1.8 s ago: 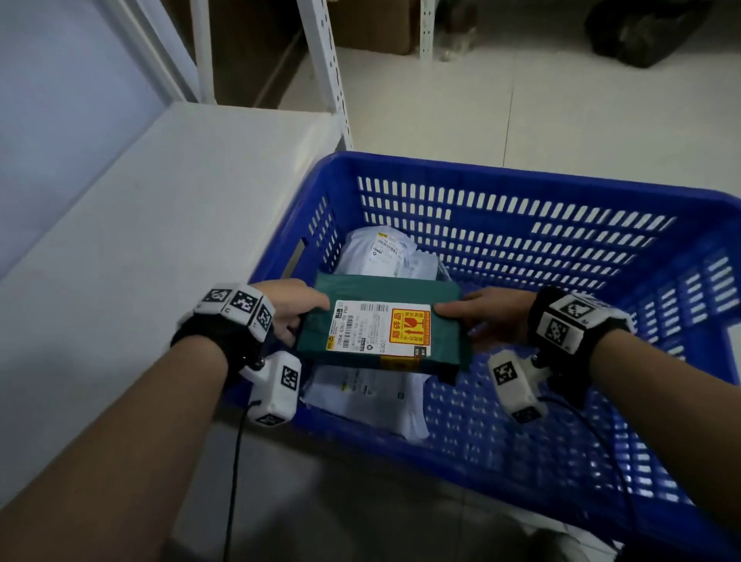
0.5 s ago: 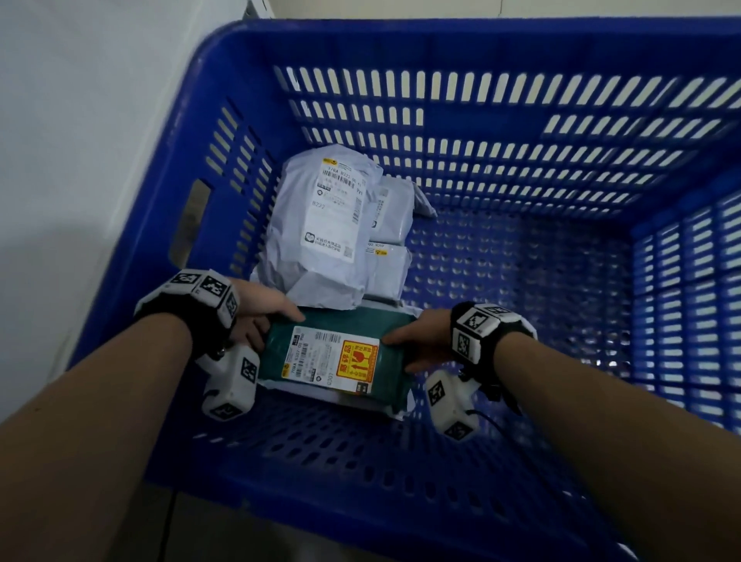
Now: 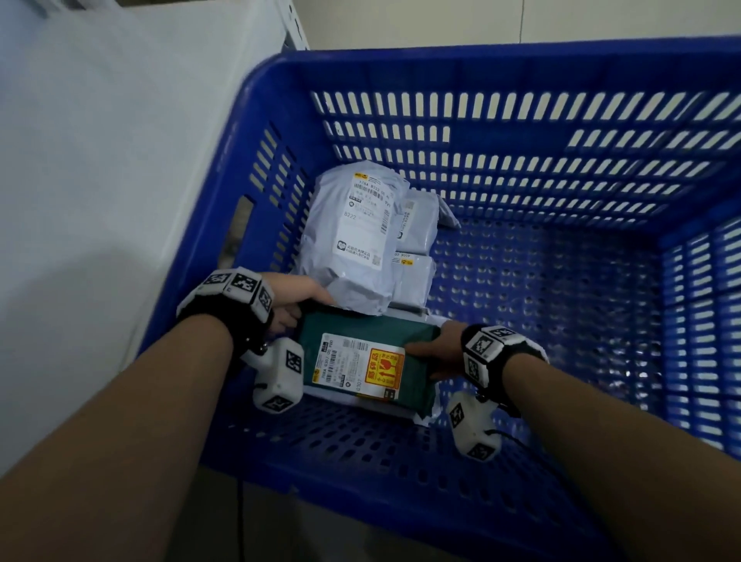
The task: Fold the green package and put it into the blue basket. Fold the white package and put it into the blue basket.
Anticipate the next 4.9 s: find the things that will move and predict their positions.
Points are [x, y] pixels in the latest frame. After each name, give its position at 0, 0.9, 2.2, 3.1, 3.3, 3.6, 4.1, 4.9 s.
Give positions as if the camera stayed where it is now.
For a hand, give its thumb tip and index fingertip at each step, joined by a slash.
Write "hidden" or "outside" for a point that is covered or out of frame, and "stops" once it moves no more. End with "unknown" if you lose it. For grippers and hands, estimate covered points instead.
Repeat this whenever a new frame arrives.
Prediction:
green package with yellow fragile sticker: [366, 360] [219, 559] hidden hidden hidden hidden hidden hidden
left hand: [338, 305]/[324, 318] outside outside outside outside outside unknown
right hand: [401, 347]/[421, 354] outside/[70, 311] outside outside outside outside outside outside

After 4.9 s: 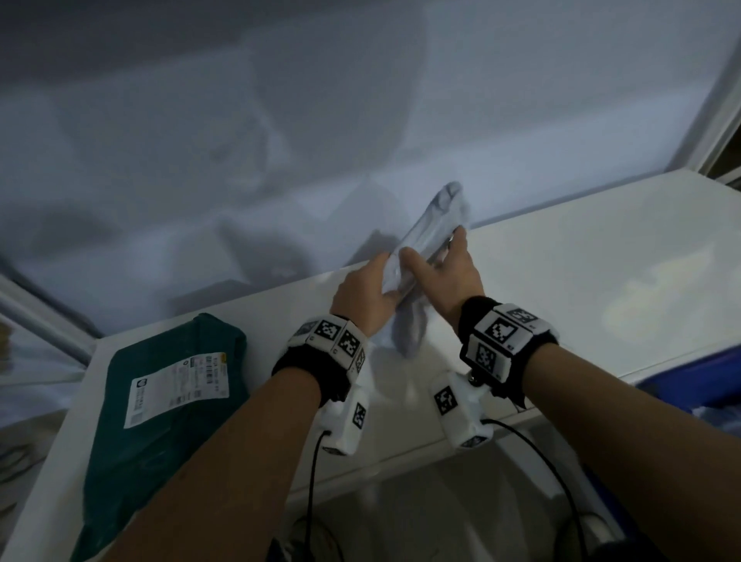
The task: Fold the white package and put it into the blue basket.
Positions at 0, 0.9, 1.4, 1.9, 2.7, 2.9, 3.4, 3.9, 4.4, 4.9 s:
white plastic mailer package: [419, 257] [410, 296] [410, 313] [407, 330] [413, 338] [413, 351] [405, 366] [406, 371] [409, 361] [415, 357]
left hand: [404, 288]/[394, 264] [395, 322]/[397, 268] [406, 354]/[421, 296] [433, 350]/[434, 332] [406, 349]/[404, 334] [408, 364]/[406, 347] [408, 353]/[404, 326] [403, 345]/[384, 311] [418, 359]/[400, 350] [418, 387]/[408, 358]
right hand: [404, 251]/[451, 229] [421, 263]/[428, 259] [446, 288]/[447, 293] [463, 332]/[476, 325] [416, 349]/[418, 335] [417, 364]/[418, 351] [415, 342]/[413, 319] [419, 328]/[425, 315] [417, 344]/[419, 329] [429, 384]/[431, 352]

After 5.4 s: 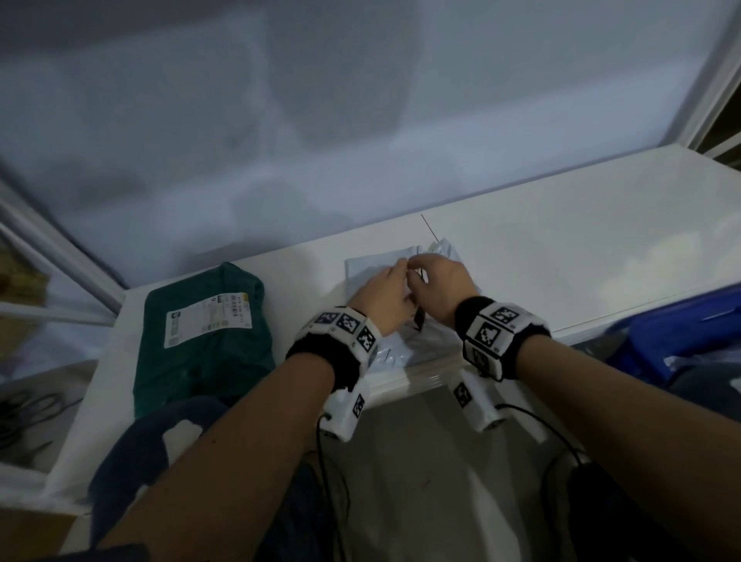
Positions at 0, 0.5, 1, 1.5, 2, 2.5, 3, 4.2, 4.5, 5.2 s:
white plastic mailer package: [405, 311] [411, 308] [410, 301] [412, 299] [414, 295] [412, 296] [412, 295] [411, 313] stops
left hand: [411, 293]/[408, 264] [409, 306]/[402, 298] [408, 368]/[419, 327] [406, 358]/[404, 322] [394, 341]/[408, 325] [394, 341]/[406, 332] [419, 345]/[414, 324] [414, 321]/[395, 334] [409, 321]/[399, 320] [417, 327]/[417, 305]
right hand: [411, 271]/[407, 269] [426, 274]/[422, 261] [415, 328]/[411, 306] [428, 352]/[415, 314] [425, 340]/[409, 320] [424, 337]/[417, 325] [423, 338]/[421, 327] [415, 359]/[403, 310] [416, 361]/[408, 309] [416, 360]/[420, 315]

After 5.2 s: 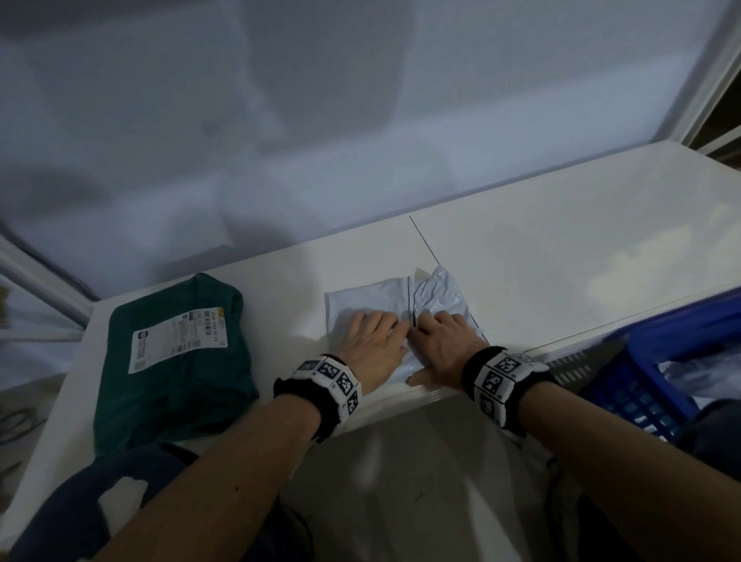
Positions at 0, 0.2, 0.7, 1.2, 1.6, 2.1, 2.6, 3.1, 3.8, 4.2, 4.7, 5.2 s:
white plastic mailer package: [399, 326] [399, 326] [398, 324] [395, 322] [399, 327] [399, 333] [400, 332] [400, 339] stops
left hand: [405, 343]/[406, 318] [404, 351]/[403, 333] [393, 373]/[392, 340] [397, 357]/[392, 338] [407, 366]/[391, 334] [404, 352]/[379, 333] [397, 330]/[399, 311] [403, 360]/[391, 310] [397, 354]/[391, 314] [392, 325]/[388, 305] [366, 319]/[364, 313] [364, 326]/[366, 327]
right hand: [404, 378]/[408, 328] [405, 375]/[405, 329] [420, 371]/[405, 328] [423, 341]/[416, 331] [409, 355]/[407, 327] [405, 352]/[411, 332] [408, 332]/[402, 307] [411, 366]/[406, 310] [395, 352]/[399, 319] [390, 333]/[389, 307] [423, 329]/[419, 334] [426, 315]/[420, 318]

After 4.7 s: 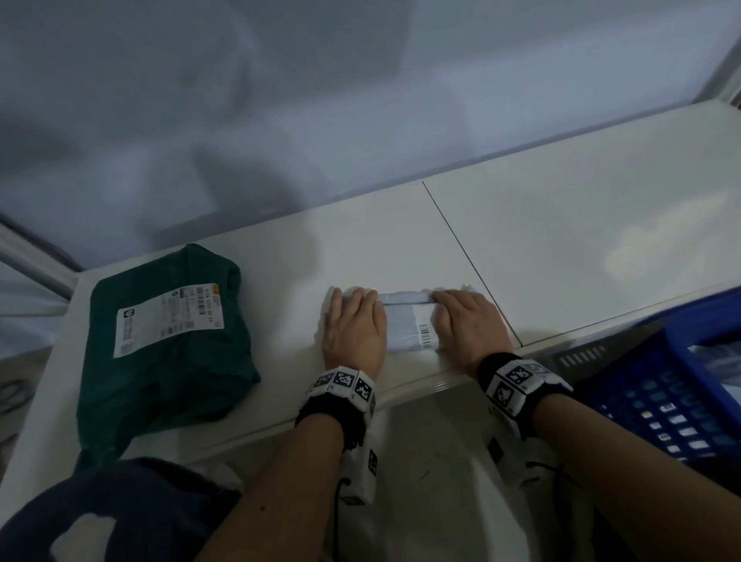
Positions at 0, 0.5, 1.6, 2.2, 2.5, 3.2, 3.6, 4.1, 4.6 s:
white plastic mailer package: [409, 321] [410, 322] [412, 319] [416, 312] [419, 312] [415, 318] [415, 308] [410, 304] [414, 322]
left hand: [378, 299]/[373, 291] [375, 306]/[376, 306] [419, 339]/[414, 295] [416, 323]/[406, 296] [415, 319]/[404, 301] [423, 311]/[398, 304] [428, 320]/[401, 289] [421, 321]/[403, 275] [406, 347]/[399, 288]
right hand: [440, 310]/[434, 315] [443, 295]/[436, 298] [417, 348]/[425, 303] [417, 332]/[430, 304] [421, 323]/[434, 307] [425, 291]/[431, 300] [429, 317]/[431, 297] [416, 294]/[424, 275] [427, 341]/[427, 287]

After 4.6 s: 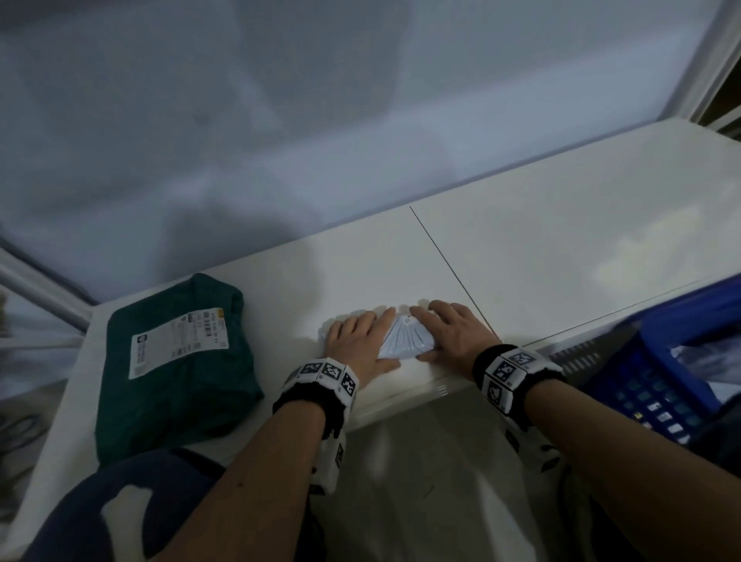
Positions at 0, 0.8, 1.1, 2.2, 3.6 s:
white plastic mailer package: [405, 335] [400, 343] [400, 327] [413, 283] outside
left hand: [399, 358]/[390, 304] [379, 369]/[365, 320] [388, 363]/[364, 320] [346, 298]/[359, 268] outside/[719, 236]
right hand: [418, 352]/[416, 302] [426, 363]/[432, 308] [431, 344]/[436, 294] [475, 280]/[463, 255] outside

